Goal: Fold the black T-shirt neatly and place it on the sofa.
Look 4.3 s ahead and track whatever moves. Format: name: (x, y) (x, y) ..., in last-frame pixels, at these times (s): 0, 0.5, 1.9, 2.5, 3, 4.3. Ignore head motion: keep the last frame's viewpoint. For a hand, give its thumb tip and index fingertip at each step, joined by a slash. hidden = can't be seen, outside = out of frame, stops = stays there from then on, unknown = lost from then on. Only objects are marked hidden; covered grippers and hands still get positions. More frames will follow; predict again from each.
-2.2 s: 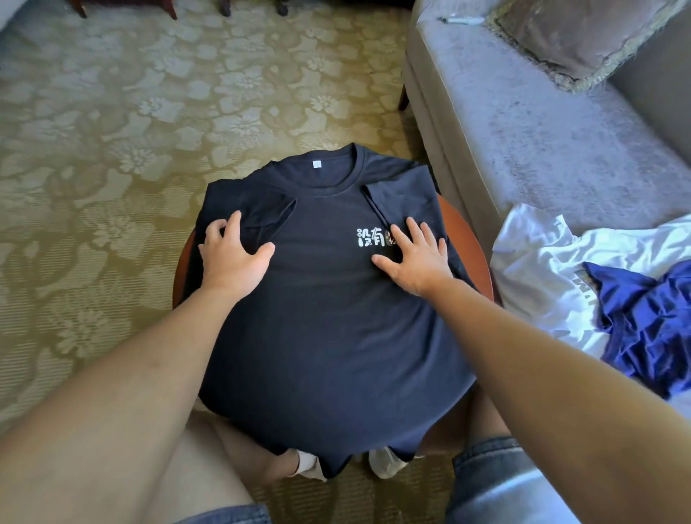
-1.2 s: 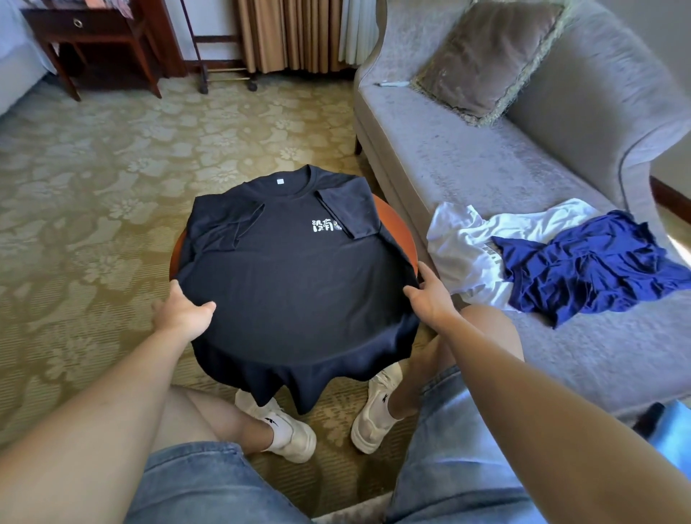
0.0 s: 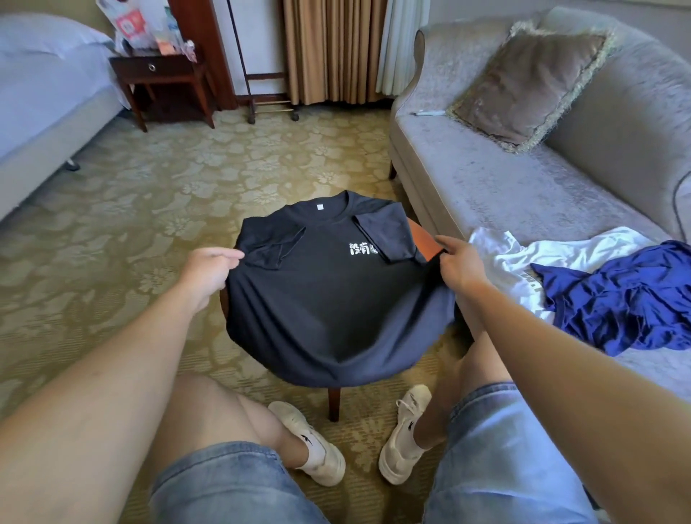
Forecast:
black T-shirt: (335, 290) (334, 276) (355, 276) (352, 317) (347, 302) (339, 274)
left hand: (232, 263)/(246, 256) (256, 296)/(235, 274) (267, 244)/(272, 226) (224, 275)/(232, 279) (184, 242)/(187, 239) (269, 274)/(239, 262)
right hand: (447, 260)/(435, 239) (426, 286)/(433, 272) (457, 243)/(446, 235) (485, 256)/(477, 262) (513, 243)/(508, 253) (381, 267)/(397, 254)

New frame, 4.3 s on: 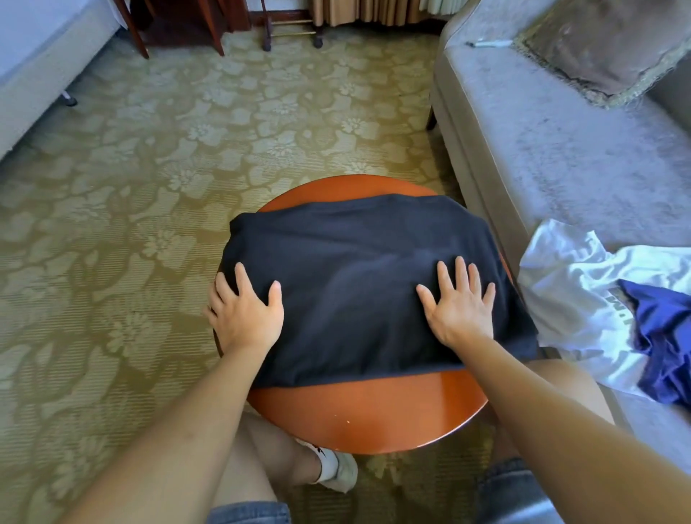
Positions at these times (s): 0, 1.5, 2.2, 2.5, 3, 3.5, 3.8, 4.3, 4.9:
black T-shirt: (365, 290) (342, 294) (429, 318) (408, 283) (376, 281) (369, 313) (368, 316) (368, 324) (375, 323)
left hand: (274, 286)/(236, 267) (233, 296)/(243, 268) (481, 268)/(463, 227) (422, 331)/(399, 294) (326, 298)/(305, 258) (325, 296)/(286, 271) (314, 302)/(270, 281) (308, 306)/(265, 283) (310, 296)/(279, 266)
right hand: (422, 285)/(443, 263) (396, 293)/(421, 265) (499, 281)/(463, 298) (467, 311)/(465, 300) (391, 310)/(395, 297) (433, 288)/(467, 265) (436, 299)/(488, 267) (429, 317)/(461, 268) (429, 324)/(447, 272)

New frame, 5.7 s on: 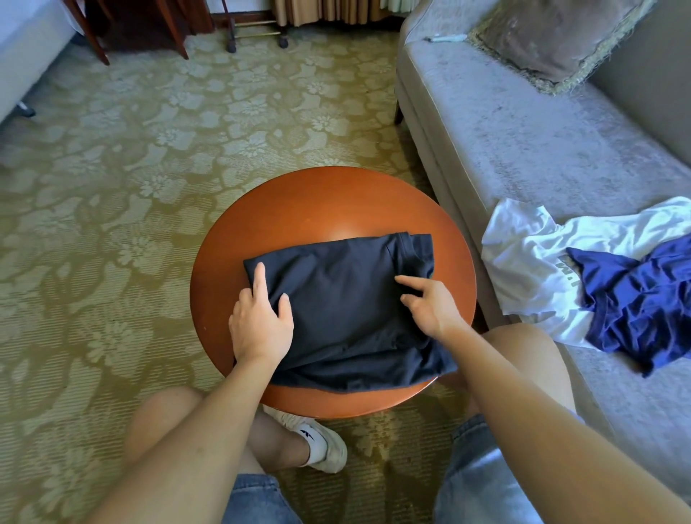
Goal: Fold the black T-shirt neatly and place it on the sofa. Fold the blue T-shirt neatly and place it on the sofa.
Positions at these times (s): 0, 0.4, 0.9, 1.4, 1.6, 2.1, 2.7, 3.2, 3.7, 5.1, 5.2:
black T-shirt: (343, 311) (347, 325) (430, 278) outside outside outside outside outside outside hidden hidden
blue T-shirt: (639, 303) (639, 303) (639, 303) (639, 303) (639, 303) (639, 303) (639, 303) (687, 295) outside (352, 280) (358, 297)
left hand: (283, 295)/(256, 264) (284, 311)/(287, 295) (394, 272)/(363, 215) outside outside outside (552, 285)/(538, 258) (530, 282)/(522, 256) (630, 307)/(611, 249) (283, 99)/(298, 12) (292, 153)/(318, 105)
right hand: (405, 297)/(396, 276) (413, 314)/(407, 290) (547, 308)/(570, 258) outside outside outside (644, 355)/(656, 354) (659, 351)/(681, 328) outside (372, 54)/(383, 33) (376, 157)/(367, 154)

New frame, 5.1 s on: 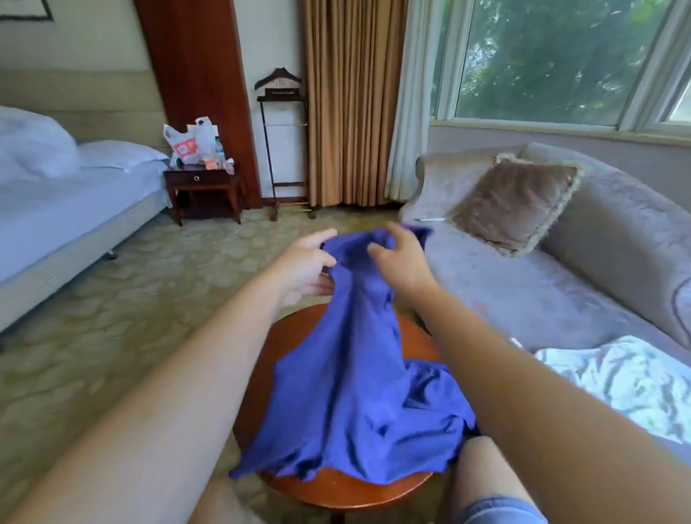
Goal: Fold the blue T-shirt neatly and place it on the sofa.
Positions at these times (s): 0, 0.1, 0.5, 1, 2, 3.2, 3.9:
blue T-shirt: (358, 384) (363, 396) (370, 406) (376, 396) (376, 389) (381, 340) (345, 351)
left hand: (328, 267)/(337, 233) (328, 290)/(342, 267) (355, 308)/(361, 295) (325, 298)/(334, 301) (293, 306)/(288, 321) (292, 263)/(301, 267) (241, 208)/(246, 220)
right hand: (369, 249)/(375, 239) (372, 293)/(367, 291) (351, 352)/(368, 339) (320, 378)/(338, 366) (375, 348)/(372, 348) (451, 242)/(444, 248) (438, 219)/(432, 224)

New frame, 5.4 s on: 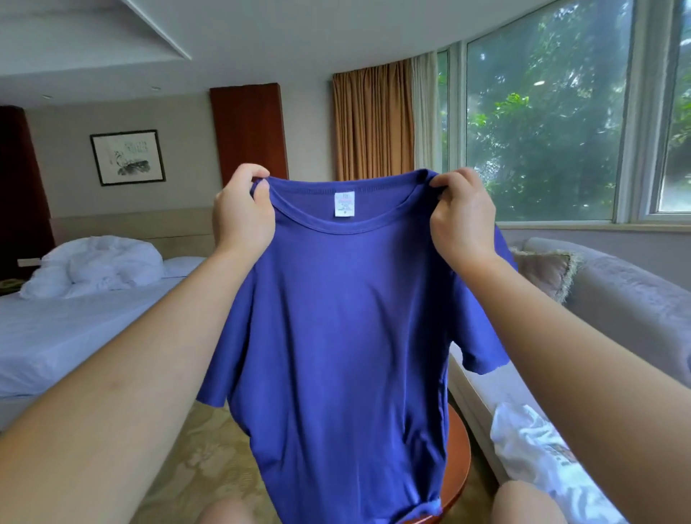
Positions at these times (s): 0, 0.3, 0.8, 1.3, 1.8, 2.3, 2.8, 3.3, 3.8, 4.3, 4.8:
blue T-shirt: (348, 344) (367, 368) (353, 399) (353, 371) (370, 443) (375, 462) (375, 467) (374, 466) (374, 464) (376, 464) (379, 461)
left hand: (256, 181)/(265, 172) (273, 229)/(282, 228) (284, 292)/(291, 293) (275, 251)/(282, 242) (318, 359)/(322, 362) (350, 401)/(341, 378) (337, 414)/(325, 400) (327, 408)/(310, 394) (324, 406)/(308, 398) (300, 410)/(282, 398) (289, 413)/(257, 419)
right hand: (453, 194)/(435, 181) (440, 226)/(425, 219) (416, 294)/(403, 289) (433, 256)/(420, 248) (424, 361)/(415, 357) (386, 399)/(394, 380) (378, 410)/(390, 399) (377, 405)/(388, 393) (359, 414)/(374, 403) stops

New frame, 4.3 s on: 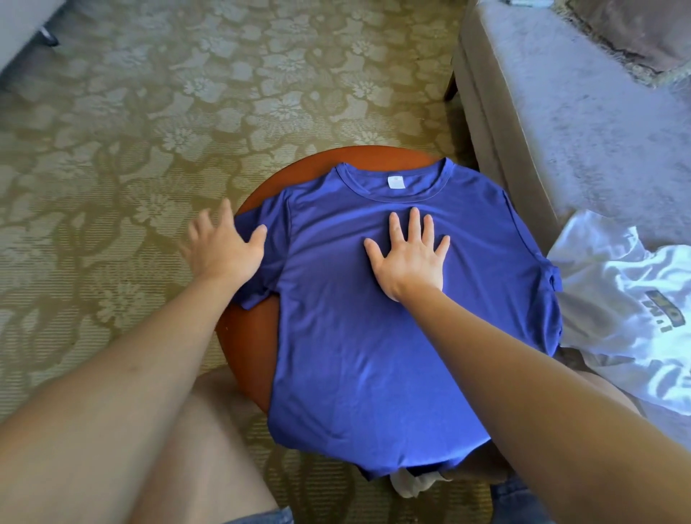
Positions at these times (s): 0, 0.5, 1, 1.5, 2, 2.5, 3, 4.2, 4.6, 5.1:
blue T-shirt: (391, 319) (396, 319) (398, 314) (393, 313) (368, 310) (375, 307) (362, 308) (370, 310) stops
left hand: (259, 226)/(220, 198) (237, 233)/(179, 236) (228, 239)/(194, 213) (232, 240)/(194, 205) (215, 213)/(188, 156) (328, 247)/(294, 218) (313, 257)/(283, 221) (446, 262)/(423, 224) stops
right hand: (370, 240)/(396, 214) (370, 240)/(397, 214) (371, 239)/(397, 213) (359, 232)/(387, 206) (328, 220)/(360, 192) (407, 260)/(427, 233) (393, 267)/(416, 238) (511, 264)/(530, 247) (540, 258)/(553, 254) (536, 241)/(543, 211)

